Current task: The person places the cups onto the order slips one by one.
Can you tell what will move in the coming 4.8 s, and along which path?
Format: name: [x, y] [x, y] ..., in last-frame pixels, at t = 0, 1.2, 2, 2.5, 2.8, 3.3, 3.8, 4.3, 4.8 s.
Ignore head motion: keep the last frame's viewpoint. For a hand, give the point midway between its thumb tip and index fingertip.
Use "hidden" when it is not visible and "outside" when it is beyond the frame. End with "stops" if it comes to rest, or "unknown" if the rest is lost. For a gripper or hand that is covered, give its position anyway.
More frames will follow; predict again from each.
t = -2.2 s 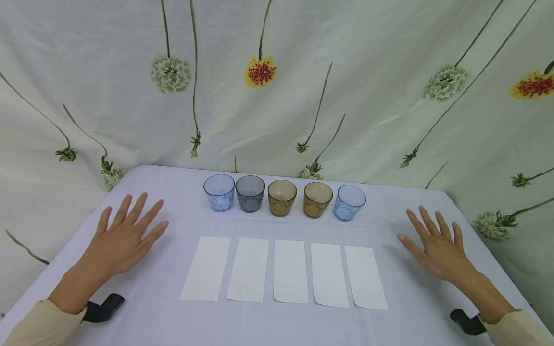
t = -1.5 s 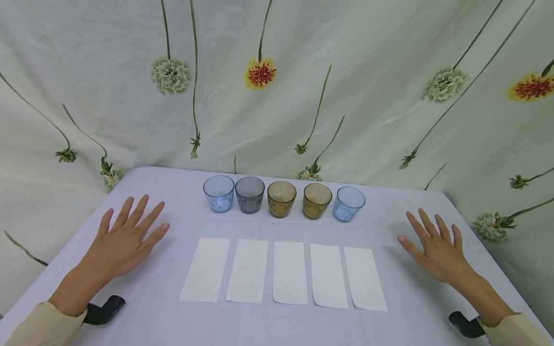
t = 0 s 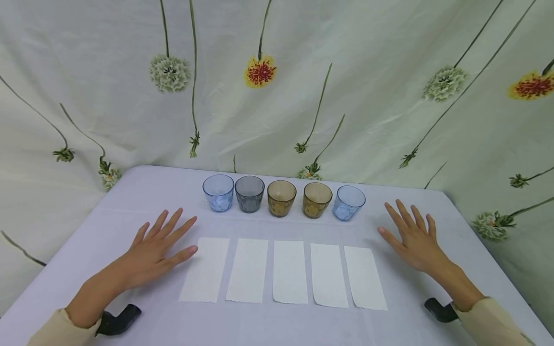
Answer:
left hand: [185, 233] [194, 255] [195, 261] unknown

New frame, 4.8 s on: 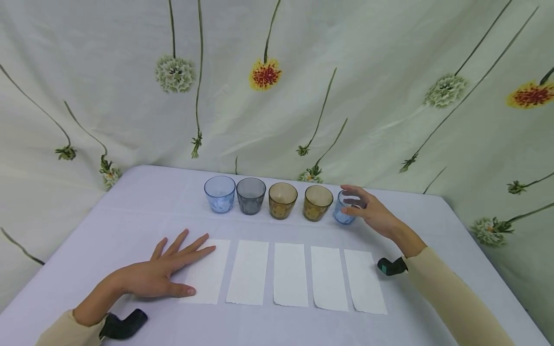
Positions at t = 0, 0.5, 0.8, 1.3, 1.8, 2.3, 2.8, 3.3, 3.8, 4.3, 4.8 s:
blue glass cup: [349, 207] [355, 208] [360, 212] [365, 222] [368, 228] [372, 236] [371, 245] [372, 255] [372, 260] stops
right hand: [330, 198] [337, 199] [341, 203] [346, 213] [350, 221] [354, 228] [354, 236] [353, 249] [353, 258] stops

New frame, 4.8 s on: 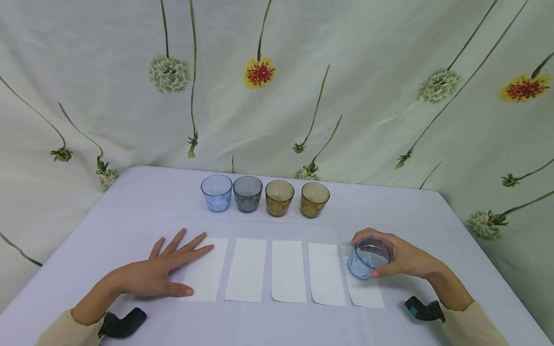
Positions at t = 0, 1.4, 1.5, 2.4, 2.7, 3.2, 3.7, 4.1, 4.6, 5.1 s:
right hand: [350, 257] [352, 256] [353, 255] [354, 230] [346, 220] [329, 204] [313, 192] [305, 191] [299, 194] [299, 194]

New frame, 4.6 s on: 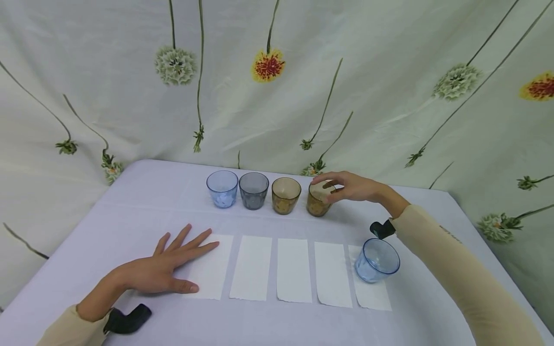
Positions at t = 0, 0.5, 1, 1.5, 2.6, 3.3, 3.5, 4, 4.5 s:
amber glass cup: [321, 198] [321, 199] [321, 199] [323, 201] [333, 207] [335, 217] [336, 222] [338, 236] [338, 245]
right hand: [307, 192] [306, 192] [306, 193] [307, 195] [317, 200] [319, 212] [319, 217] [320, 233] [320, 242]

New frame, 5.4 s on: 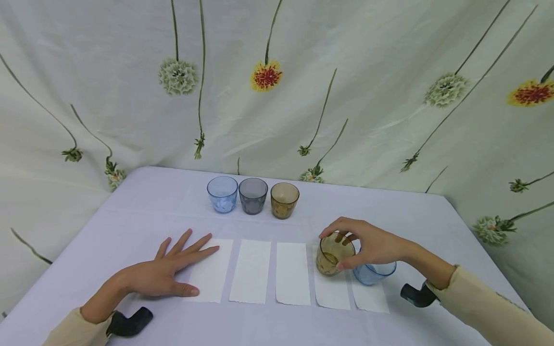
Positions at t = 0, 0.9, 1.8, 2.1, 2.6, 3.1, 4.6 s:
right hand: [318, 251] [318, 253] [316, 254] [317, 253] [344, 240] [372, 244] [372, 254]

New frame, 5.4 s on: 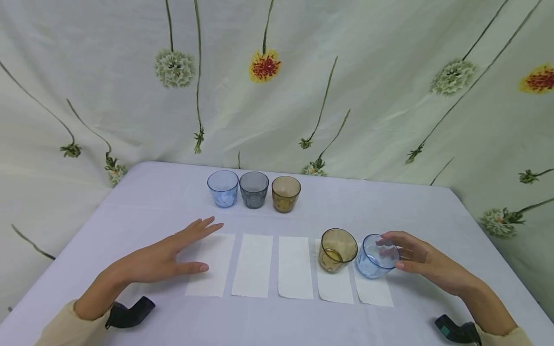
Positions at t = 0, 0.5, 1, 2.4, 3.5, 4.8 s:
left hand: [205, 244] [225, 231] [248, 202] [280, 186] [280, 188] [282, 193]

